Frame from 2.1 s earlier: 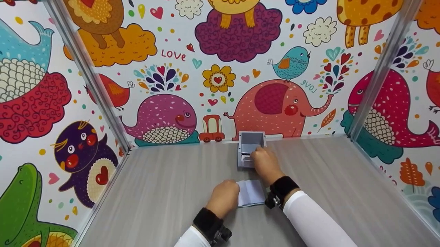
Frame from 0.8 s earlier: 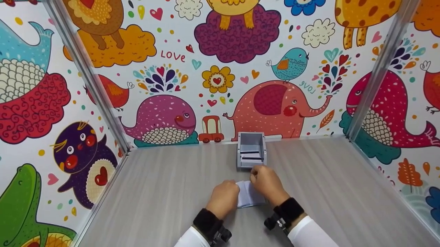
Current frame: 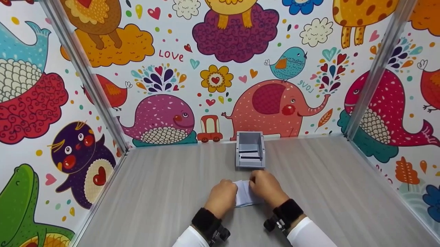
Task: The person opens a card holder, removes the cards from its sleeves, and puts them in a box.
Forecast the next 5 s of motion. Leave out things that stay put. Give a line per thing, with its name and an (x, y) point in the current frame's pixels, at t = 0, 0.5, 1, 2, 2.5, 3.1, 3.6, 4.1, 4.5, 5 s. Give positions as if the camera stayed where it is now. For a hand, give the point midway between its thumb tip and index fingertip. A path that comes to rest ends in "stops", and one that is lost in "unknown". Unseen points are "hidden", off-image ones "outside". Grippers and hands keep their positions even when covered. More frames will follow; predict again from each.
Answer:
right hand: (250, 186) (251, 185) (251, 185) (242, 197) (246, 194) (254, 183) (254, 185) (254, 184) (247, 189) (247, 189)

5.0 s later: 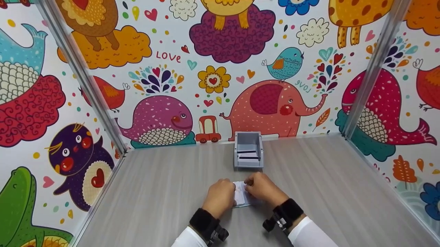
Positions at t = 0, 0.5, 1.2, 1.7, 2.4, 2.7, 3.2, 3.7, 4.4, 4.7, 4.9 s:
pale pink printed card with black stripe: (239, 193) (242, 192) (243, 190) (243, 189) (250, 183) (250, 176) (250, 155) (243, 156) (243, 159) (248, 159) (248, 159)
right hand: (245, 189) (244, 190) (245, 189) (242, 190) (252, 183) (252, 176) (252, 159) (253, 160) (251, 167) (248, 172) (248, 178)

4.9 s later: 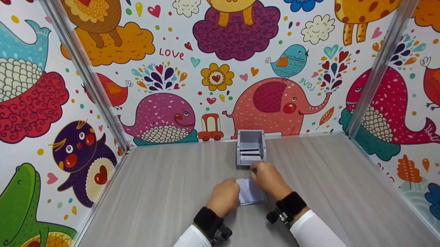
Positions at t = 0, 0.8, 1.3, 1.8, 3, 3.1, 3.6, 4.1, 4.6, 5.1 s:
right hand: (251, 176) (251, 186) (251, 186) (251, 187) (246, 187) (248, 184) (255, 183) (250, 184) (245, 190) (245, 187)

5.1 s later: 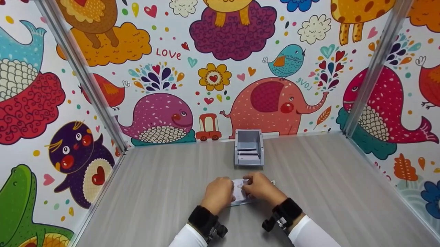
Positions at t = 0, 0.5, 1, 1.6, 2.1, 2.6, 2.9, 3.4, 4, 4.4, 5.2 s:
pale pink printed card with black stripe: (238, 190) (239, 189) (239, 190) (240, 190) (240, 190) (241, 189) (242, 188) (246, 186) (252, 174) (253, 162) (244, 154)
right hand: (243, 187) (244, 189) (244, 190) (245, 190) (244, 191) (245, 189) (243, 188) (249, 187) (256, 174) (255, 164) (252, 160)

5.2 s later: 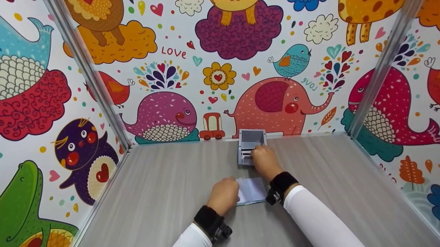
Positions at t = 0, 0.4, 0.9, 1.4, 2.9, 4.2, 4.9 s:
right hand: (256, 160) (254, 165) (253, 180) (252, 193) (254, 193) (253, 181) (254, 181)

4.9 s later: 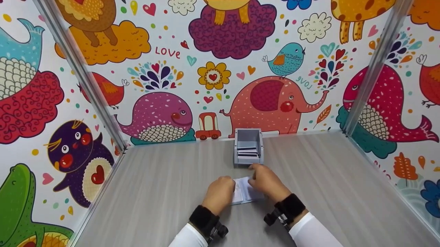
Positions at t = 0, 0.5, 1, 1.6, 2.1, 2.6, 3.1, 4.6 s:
pale pink printed card with black stripe: (236, 190) (236, 190) (238, 189) (239, 189) (239, 188) (240, 187) (250, 178) (245, 152)
right hand: (250, 180) (244, 185) (245, 185) (243, 189) (243, 189) (243, 189) (252, 179) (252, 160)

